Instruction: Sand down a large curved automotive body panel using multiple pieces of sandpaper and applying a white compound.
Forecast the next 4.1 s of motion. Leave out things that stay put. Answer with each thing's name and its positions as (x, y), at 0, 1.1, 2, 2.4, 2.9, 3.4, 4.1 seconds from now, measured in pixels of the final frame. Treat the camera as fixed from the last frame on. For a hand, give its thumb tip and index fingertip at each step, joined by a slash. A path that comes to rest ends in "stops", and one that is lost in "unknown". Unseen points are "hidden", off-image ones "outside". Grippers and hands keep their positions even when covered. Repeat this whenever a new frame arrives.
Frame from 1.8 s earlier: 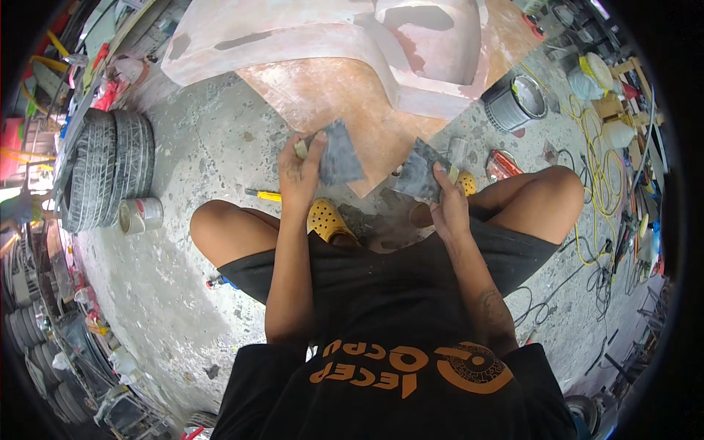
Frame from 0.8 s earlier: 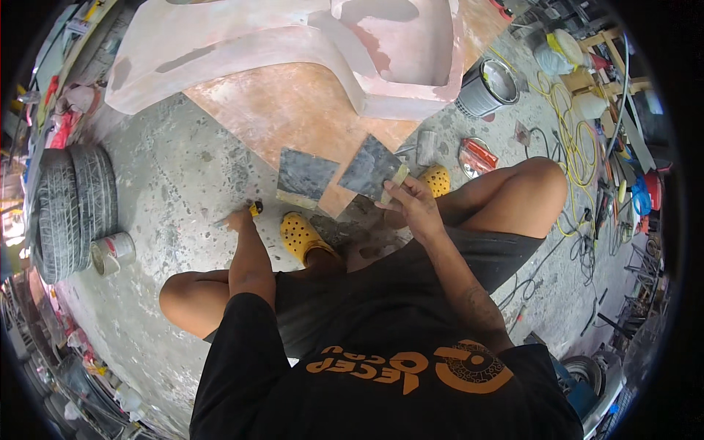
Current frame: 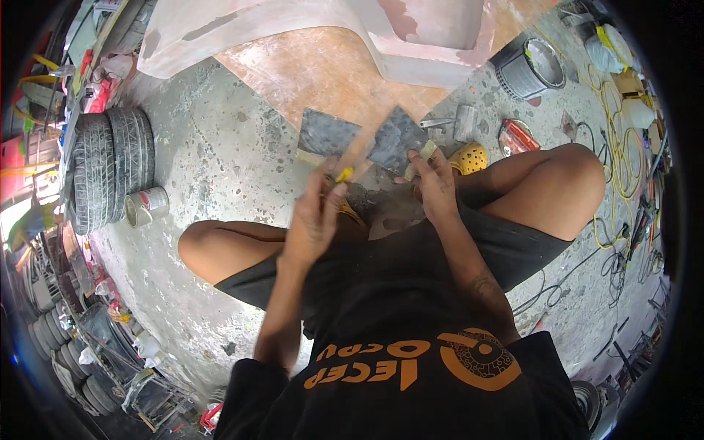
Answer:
yellow utility knife: (343, 177) (364, 175) (352, 159) (262, 133) (235, 146) (372, 183) (363, 166)
left hand: (340, 190)/(334, 170) (360, 188)/(367, 167) (344, 183)/(344, 162) (251, 116)/(263, 120) (234, 140)/(238, 143) (367, 196)/(376, 176) (362, 174)/(369, 156)
right hand: (411, 153)/(410, 147) (405, 153)/(401, 149) (423, 155)/(422, 145) (414, 153)/(410, 141) (420, 138)/(414, 134) (414, 140)/(407, 140) (408, 140)/(402, 139)

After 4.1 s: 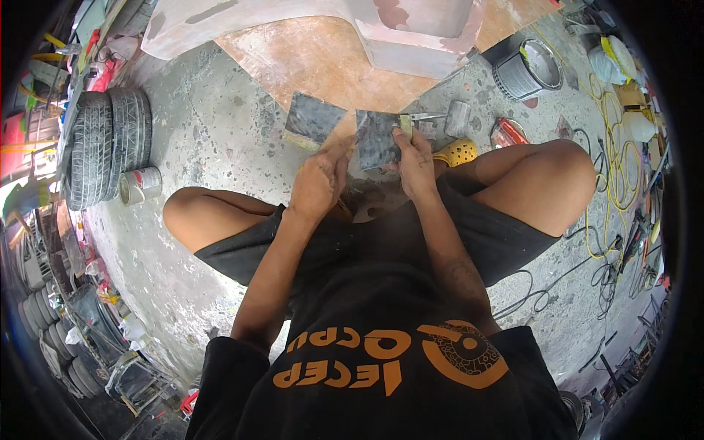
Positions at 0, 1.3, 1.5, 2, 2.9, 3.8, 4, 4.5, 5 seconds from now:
metal putty scraper with yellowish grip: (382, 140) (400, 131) (384, 129) (384, 129) (382, 138) (382, 139) (397, 138) (395, 133) (399, 126)
yellow utility knife: (347, 148) (308, 145) (329, 156) (351, 152) (342, 144) (348, 121) (268, 113) (253, 93) (252, 96)
left hand: (347, 158)/(354, 141) (314, 147)/(315, 130) (327, 162)/(333, 143) (350, 164)/(359, 145) (341, 154)/(351, 136) (342, 137)/(345, 121) (261, 116)/(269, 116) (246, 79)/(256, 89) (249, 92)/(254, 104)
right hand: (395, 129)/(391, 128) (413, 139)/(407, 126) (402, 152)/(388, 132) (396, 144)/(403, 120) (395, 137)/(404, 112) (399, 137)/(405, 110) (412, 143)/(419, 116) (413, 134)/(422, 107) (416, 133)/(427, 106)

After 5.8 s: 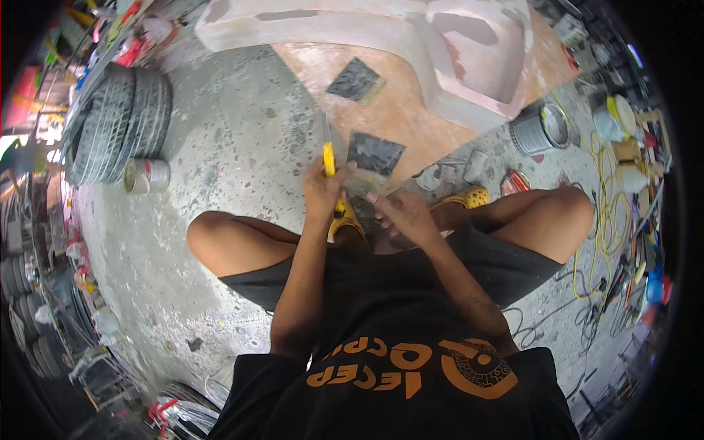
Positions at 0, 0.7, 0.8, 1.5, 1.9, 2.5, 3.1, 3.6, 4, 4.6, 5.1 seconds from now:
metal putty scraper with yellowish grip: (373, 157) (402, 168) (401, 168) (400, 168) (400, 166) (395, 175) (394, 174) (396, 175) (393, 174) (404, 175) (397, 162)
yellow utility knife: (329, 161) (379, 195) (378, 195) (378, 181) (369, 170) (374, 176) (370, 157) (372, 172) (374, 148) (289, 101) (248, 143)
left hand: (352, 165)/(344, 163) (372, 216)/(393, 187) (371, 216)/(393, 188) (363, 200)/(383, 176) (359, 191)/(370, 167) (359, 185)/(381, 175) (361, 165)/(374, 153) (368, 180)/(392, 172) (361, 153)/(371, 142) (285, 80)/(290, 88) (244, 120)/(244, 127)
right hand: (372, 204)/(379, 209) (415, 184)/(410, 174) (415, 184)/(410, 175) (412, 182)/(407, 176) (411, 179)/(406, 170) (408, 182)/(406, 184) (409, 180)/(405, 179) (408, 181)/(404, 180) (405, 180)/(403, 177) (418, 182)/(414, 176) (413, 177)/(410, 169)

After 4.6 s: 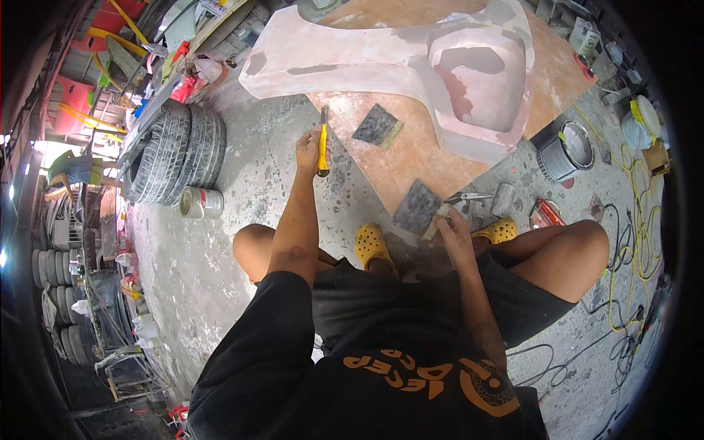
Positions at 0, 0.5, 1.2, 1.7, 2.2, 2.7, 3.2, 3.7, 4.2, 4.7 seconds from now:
metal putty scraper with yellowish grip: (420, 210) (414, 199) (428, 199) (431, 188) (424, 204) (426, 198) (425, 195) (421, 216) (420, 211) (422, 210)
yellow utility knife: (323, 145) (290, 182) (385, 215) (352, 191) (369, 227) (389, 229) (394, 195) (395, 213) (394, 195) (386, 194)
left hand: (318, 127)/(324, 133) (286, 161)/(287, 167) (380, 227)/(401, 204) (356, 201)/(360, 182) (375, 228)/(382, 209) (388, 231)/(396, 218) (386, 204)/(401, 193) (380, 222)/(398, 210) (388, 200)/(397, 190) (378, 201)/(386, 188)
right hand: (435, 216)/(433, 210) (429, 211)/(428, 205) (428, 215)/(430, 210) (433, 216)/(437, 207) (450, 223)/(432, 202) (437, 209)/(450, 199) (437, 207)/(445, 197) (434, 217)/(441, 204) (434, 215)/(437, 201) (434, 216)/(436, 208)

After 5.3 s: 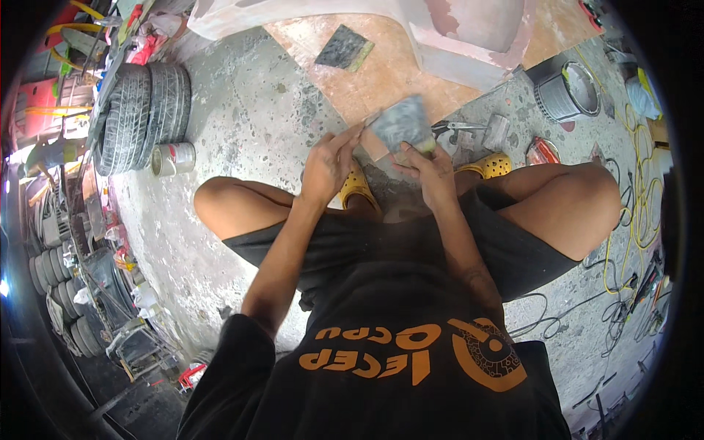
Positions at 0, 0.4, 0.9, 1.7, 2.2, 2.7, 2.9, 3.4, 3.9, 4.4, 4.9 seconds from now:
metal putty scraper with yellowish grip: (403, 128) (402, 132) (404, 143) (402, 126) (409, 112) (381, 114) (381, 114) (381, 114) (379, 124) (474, 173) (557, 270)
metal putty scraper with yellowish grip: (344, 48) (344, 48) (344, 48) (344, 48) (344, 48) (344, 48) (344, 48) (344, 48) (344, 48) (344, 48) (359, 62)
yellow utility knife: (354, 132) (369, 154) (290, 94) (259, 66) (290, 38) stops
left hand: (350, 146)/(361, 132) (364, 163)/(375, 150) (290, 95)/(294, 97) (266, 70)/(266, 73) (375, 58)/(351, 32) (360, 79)/(357, 72) (445, 85)/(444, 79) (482, 120)/(488, 113) (386, 138)/(380, 109) (409, 148)/(409, 111) (367, 83)/(338, 53)
right hand: (405, 143)/(407, 134) (400, 147)/(401, 144) (408, 162)/(409, 153) (416, 133)/(420, 140) (422, 138)/(428, 144) (622, 202)/(614, 198) (542, 176)/(536, 177) (524, 216)/(519, 211) (635, 211)/(631, 202) (497, 183)/(492, 160) (587, 259)/(580, 241)

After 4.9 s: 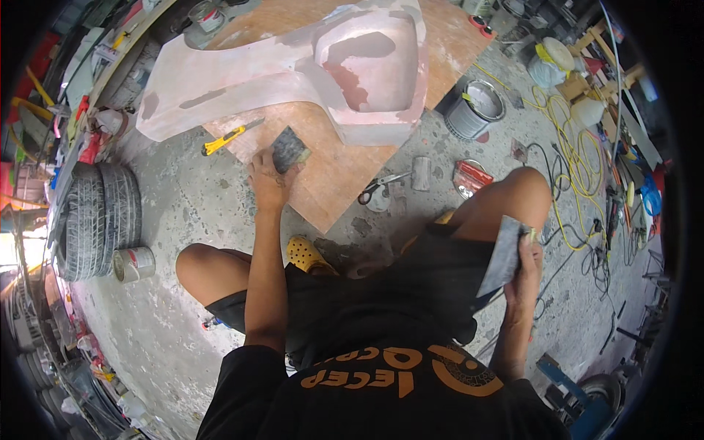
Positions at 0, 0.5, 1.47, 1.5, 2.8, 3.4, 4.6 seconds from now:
metal putty scraper with yellowish grip: (505, 256) (543, 267) (496, 185) (492, 179) (512, 202) (512, 155) (501, 108)
metal putty scraper with yellowish grip: (289, 151) (284, 155) (390, 171) (400, 166) (498, 210) (495, 162) hidden
green-handled compound spatula: (470, 99) (470, 99) (470, 99) (470, 99) (491, 93) (507, 85) (522, 79)
left hand: (299, 168)/(271, 147) (299, 169)/(262, 151) (363, 160)/(385, 156) (379, 152)/(397, 152) (481, 93)/(478, 92) (485, 78)/(482, 78) (484, 56)/(480, 56)
right hand: (526, 233)/(515, 224) (564, 243)/(546, 250) (516, 190)/(507, 183) (510, 185)/(503, 179) (521, 207)/(511, 207) (519, 158)/(513, 161) (513, 114)/(504, 112)

